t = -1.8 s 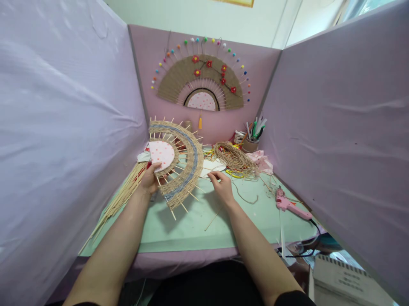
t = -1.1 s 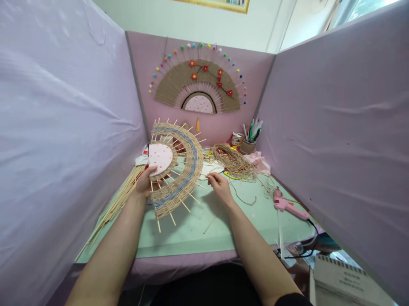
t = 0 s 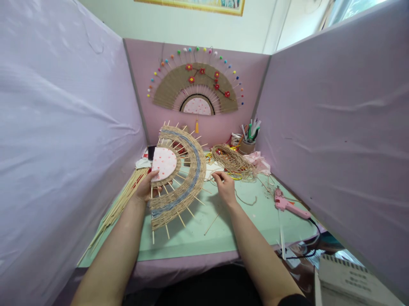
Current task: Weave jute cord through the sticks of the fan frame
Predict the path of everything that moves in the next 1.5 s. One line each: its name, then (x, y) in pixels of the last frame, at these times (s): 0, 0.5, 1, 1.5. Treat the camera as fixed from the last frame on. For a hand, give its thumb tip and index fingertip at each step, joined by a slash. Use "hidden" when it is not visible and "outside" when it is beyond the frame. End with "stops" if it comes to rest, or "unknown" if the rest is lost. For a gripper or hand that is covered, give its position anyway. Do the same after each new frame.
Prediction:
woven semicircular fan frame: (178, 173) (176, 177) (176, 181) (173, 181)

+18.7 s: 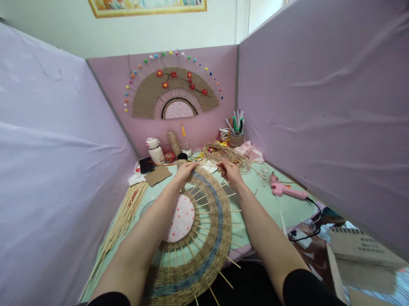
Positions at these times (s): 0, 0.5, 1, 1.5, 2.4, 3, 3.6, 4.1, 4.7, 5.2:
woven semicircular fan frame: (196, 231) (192, 233) (192, 234) (187, 235) (185, 230) (190, 226) (191, 219) (189, 215) (188, 211) (189, 205)
jute cord strand: (211, 165) (208, 173) (207, 175) (207, 174) (207, 174) (207, 175) (209, 173) stops
left hand: (199, 162)/(199, 166) (191, 163)/(193, 166) (187, 188)/(191, 189) (179, 188)/(183, 188) (170, 184)/(175, 183) (171, 184)/(175, 181) (169, 183)/(173, 179) (166, 181)/(171, 178) (162, 180)/(168, 176) (161, 180)/(168, 176)
right hand: (222, 158)/(217, 165) (210, 170)/(207, 176) (208, 175)/(207, 179) (208, 171)/(209, 178) (209, 170)/(205, 177) (208, 171)/(206, 178) (210, 171)/(210, 175) (213, 167)/(210, 173) (212, 166)/(208, 173) (211, 169)/(212, 175)

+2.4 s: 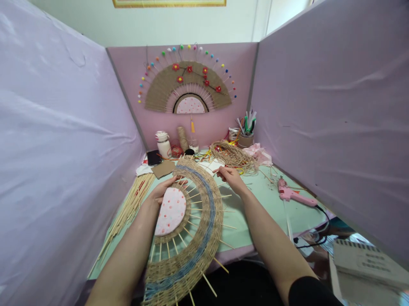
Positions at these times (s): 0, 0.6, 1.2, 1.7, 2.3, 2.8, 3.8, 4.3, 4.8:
woven semicircular fan frame: (190, 224) (194, 220) (196, 214) (194, 210) (193, 205) (194, 200) (192, 193) (192, 190) (192, 186)
left hand: (178, 178)/(182, 177) (179, 177)/(183, 175) (177, 176)/(181, 173) (173, 174)/(179, 172) (170, 172)/(176, 169) (169, 173)/(176, 170) (165, 172)/(173, 169) (163, 171)/(170, 168) (161, 172)/(168, 169)

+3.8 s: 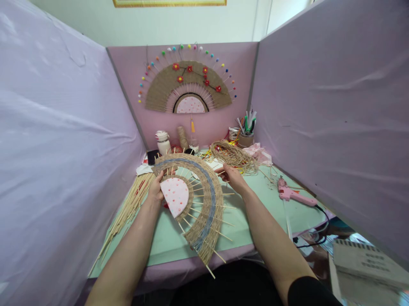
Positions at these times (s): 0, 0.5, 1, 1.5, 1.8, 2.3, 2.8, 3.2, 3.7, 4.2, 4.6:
woven semicircular fan frame: (192, 193) (192, 190) (192, 186) (189, 183) (186, 185) (186, 192) (186, 193) (189, 196) (200, 190) (199, 191) (197, 193)
jute cord strand: (220, 168) (219, 169) (218, 171) (218, 172) (214, 177) (213, 183) (215, 185) (223, 183) (225, 187) (208, 189) (203, 192)
left hand: (165, 171)/(173, 169) (163, 171)/(170, 168) (161, 172)/(168, 169) (158, 172)/(164, 169) (150, 175)/(157, 171) (150, 187)/(156, 183) (152, 189)/(157, 185) (152, 183)/(157, 178) (175, 168)/(180, 171) unknown
right hand: (224, 163)/(215, 172) (223, 163)/(217, 172) (221, 173)/(218, 173) (220, 173)/(218, 173) (215, 179)/(214, 179) (212, 186)/(214, 187) (215, 189)/(215, 189) (223, 185)/(223, 187) (227, 189)/(225, 192) (210, 193)/(209, 199) (206, 194)/(200, 193)

